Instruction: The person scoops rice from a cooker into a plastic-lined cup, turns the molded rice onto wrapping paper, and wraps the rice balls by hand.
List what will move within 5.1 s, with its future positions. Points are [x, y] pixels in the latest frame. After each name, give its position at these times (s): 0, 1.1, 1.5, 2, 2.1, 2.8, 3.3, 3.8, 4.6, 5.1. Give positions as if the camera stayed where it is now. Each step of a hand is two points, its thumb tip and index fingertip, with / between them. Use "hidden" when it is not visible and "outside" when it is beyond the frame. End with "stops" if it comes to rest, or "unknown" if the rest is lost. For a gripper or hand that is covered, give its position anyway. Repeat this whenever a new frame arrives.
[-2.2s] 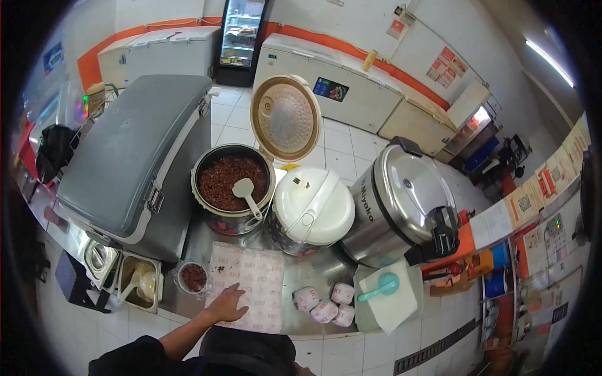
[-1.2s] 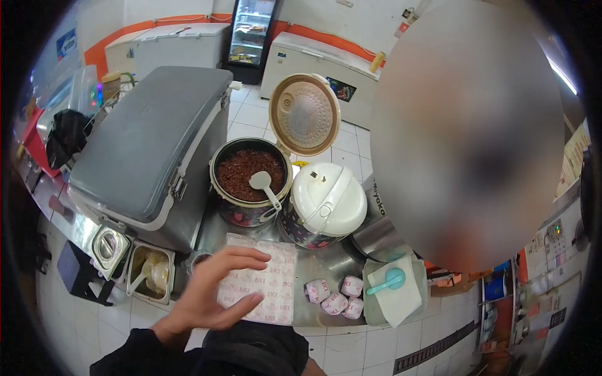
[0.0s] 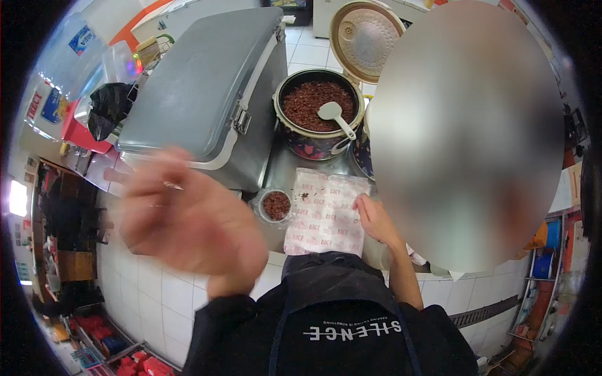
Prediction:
plastic-lined cup: [276, 205] [278, 203] [282, 201] [278, 208] [281, 203] [309, 103] [318, 89] [321, 89] [305, 93] [322, 173]
white rice paddle: [335, 116] [338, 104] [333, 96] [327, 109] [325, 110] [341, 71] [355, 72] [324, 92] [337, 73] [336, 110]
left hand: [191, 250]/[138, 217] [289, 216]/[254, 202] [289, 211]/[257, 197] [296, 215]/[259, 198] [300, 211]/[260, 194] [330, 111]/[283, 87] [337, 98]/[293, 78] [334, 92]/[301, 75] [326, 101]/[282, 80] [347, 195]/[301, 153]
right hand: [359, 204]/[358, 209] [353, 100]/[352, 95] [346, 90]/[342, 83] [337, 109]/[329, 102] [336, 111]/[329, 105] [356, 72]/[351, 61] [377, 73]/[369, 66] [332, 93]/[334, 98] [351, 72]/[347, 74] [355, 152]/[338, 150]

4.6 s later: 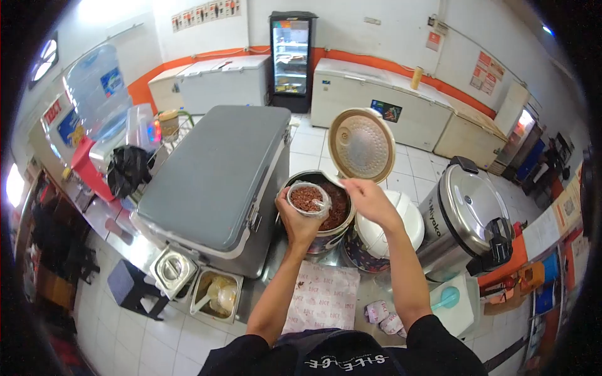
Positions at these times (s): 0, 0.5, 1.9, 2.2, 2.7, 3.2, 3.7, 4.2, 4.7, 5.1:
plastic-lined cup: [308, 199] [319, 267] [373, 290] [396, 281] [406, 282] stops
white rice paddle: [334, 180] [331, 209] stops
molded red rice portion: hidden [318, 267] [325, 303] stops
left hand: [324, 207]/[289, 188] [340, 285]/[303, 252] [307, 338]/[306, 325] [308, 337]/[307, 332] [308, 321]/[307, 316] [300, 328]/[299, 326] [301, 331]/[299, 327] [304, 310]/[306, 303] [314, 324]/[322, 317] [314, 325]/[321, 317]
right hand: [346, 184]/[342, 184] [347, 249]/[333, 247] [385, 288]/[376, 282] [404, 277]/[406, 279] [333, 332]/[336, 323] [342, 334]/[342, 333] [339, 338]/[342, 334] [341, 308]/[342, 307] [328, 280]/[329, 270] [329, 280]/[330, 275]

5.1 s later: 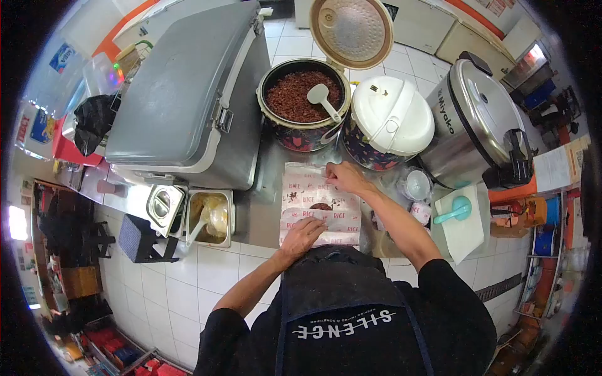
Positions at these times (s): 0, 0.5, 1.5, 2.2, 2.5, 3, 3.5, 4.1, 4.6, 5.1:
RICE-printed wrapping paper: [321, 199] [321, 204] [321, 205] [320, 211] [317, 210] [316, 216] [321, 217] [320, 218] [323, 217] [318, 219]
left hand: [316, 236]/[324, 226] [319, 236]/[324, 228] [322, 231]/[324, 219] [322, 232]/[324, 220] [320, 232]/[323, 223] [315, 235]/[319, 228] [297, 228]/[302, 222] [306, 221]/[304, 217] [310, 221]/[311, 210] [302, 211]/[313, 211]
right hand: [328, 181]/[329, 175] [330, 188]/[329, 186] [333, 195]/[318, 188] [331, 203]/[330, 199] [330, 223]/[328, 214] [330, 230]/[327, 222] [347, 234]/[346, 228] [339, 222]/[339, 220] [334, 217]/[327, 207] [330, 224]/[325, 217]

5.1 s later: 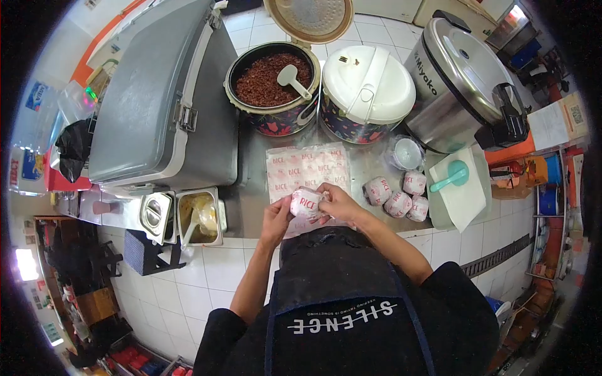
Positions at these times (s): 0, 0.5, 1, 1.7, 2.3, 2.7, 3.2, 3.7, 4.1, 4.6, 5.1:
plastic-lined cup: [407, 153] [407, 153] [407, 153] [407, 146] [297, 169] [284, 152] [275, 130] [274, 127] [273, 129] [272, 128] [237, 100]
white rice paddle: [292, 80] [292, 80] [292, 80] [292, 80] [292, 79] [293, 64] [286, 66] [297, 55] [297, 72] [297, 81] [290, 80]
RICE-printed wrapping paper: [307, 203] [305, 214] [337, 184] [386, 168] stops
left hand: [287, 197]/[299, 196] [314, 222]/[316, 207] [318, 182]/[327, 179] [311, 182]/[314, 178] [265, 161]/[294, 150] [260, 147]/[276, 137] [253, 122]/[256, 118] [250, 119]/[252, 116] [250, 119]/[252, 116] [249, 118]/[253, 116] [215, 87]/[222, 94]
right hand: [318, 207]/[312, 200] [313, 213]/[318, 197] [334, 193]/[339, 178] [400, 152]/[426, 145] [300, 97]/[310, 87] [296, 56]/[298, 57] [280, 58]/[283, 58] [296, 50]/[295, 49] [297, 71]/[298, 67] [288, 83]/[291, 74] [288, 69]/[286, 65]

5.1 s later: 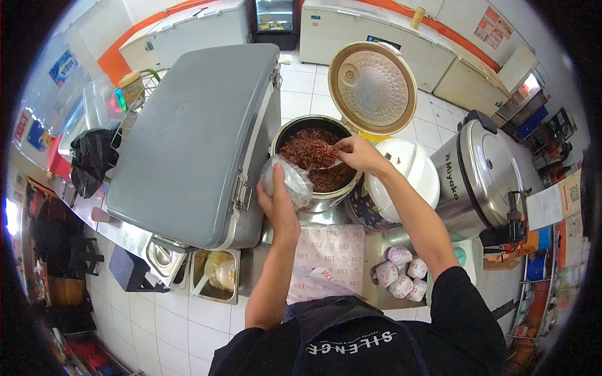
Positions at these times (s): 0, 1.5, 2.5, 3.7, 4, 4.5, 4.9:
plastic-lined cup: [290, 182] [282, 220] [309, 162] [305, 157] [299, 174] [331, 211] [382, 270]
white rice paddle: [327, 156] [321, 166] [316, 155] [303, 162] [333, 139] [337, 165] [337, 165]
molded red rice portion: hidden [282, 219] hidden hidden [297, 174] [332, 210] [381, 270]
left hand: [276, 167]/[272, 167] [251, 221]/[270, 203] [291, 151]/[304, 146] [274, 156]/[295, 145] [264, 171]/[290, 155] [297, 214]/[315, 193] [340, 281]/[337, 254]
right hand: [338, 156]/[335, 149] [327, 169]/[330, 164] [341, 178]/[329, 156] [316, 173]/[321, 174] [353, 148]/[351, 147] [357, 195]/[339, 191] [397, 264]/[380, 257]

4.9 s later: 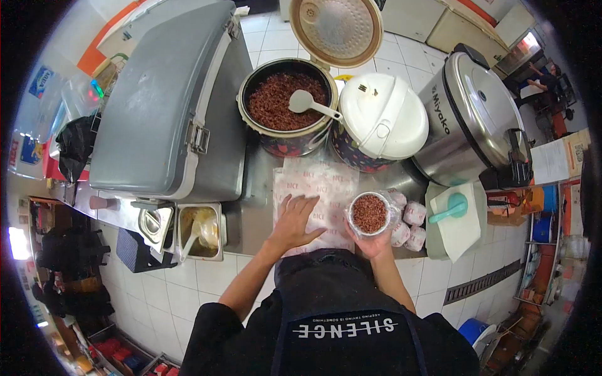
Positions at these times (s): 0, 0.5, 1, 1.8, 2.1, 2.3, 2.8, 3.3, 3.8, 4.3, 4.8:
plastic-lined cup: [370, 213] [319, 212] [313, 207] [319, 208] [378, 197] [414, 192] stops
RICE-printed wrapping paper: [318, 205] [314, 216] [314, 216] [314, 216] [314, 216] [314, 215] [314, 214] [313, 217] [313, 214] [313, 207] [312, 206]
molded red rice portion: [369, 213] hidden hidden hidden [315, 215] stops
left hand: [323, 226]/[317, 196] [301, 247]/[300, 239] [298, 246]/[297, 242] [302, 258]/[301, 254] [300, 256]/[301, 251] [300, 251]/[300, 248] [296, 249]/[295, 245] [288, 257]/[288, 254] [282, 228]/[280, 224] [317, 244]/[321, 235] [316, 243]/[321, 235]
right hand: [386, 206]/[365, 198] [313, 215]/[326, 193] [304, 214]/[311, 197] [314, 211]/[325, 193] [404, 195]/[383, 182] [427, 196]/[415, 185] [394, 205]/[405, 193] [352, 252]/[351, 248] [350, 215]/[349, 217] [332, 192]/[334, 181] [319, 192]/[313, 177]

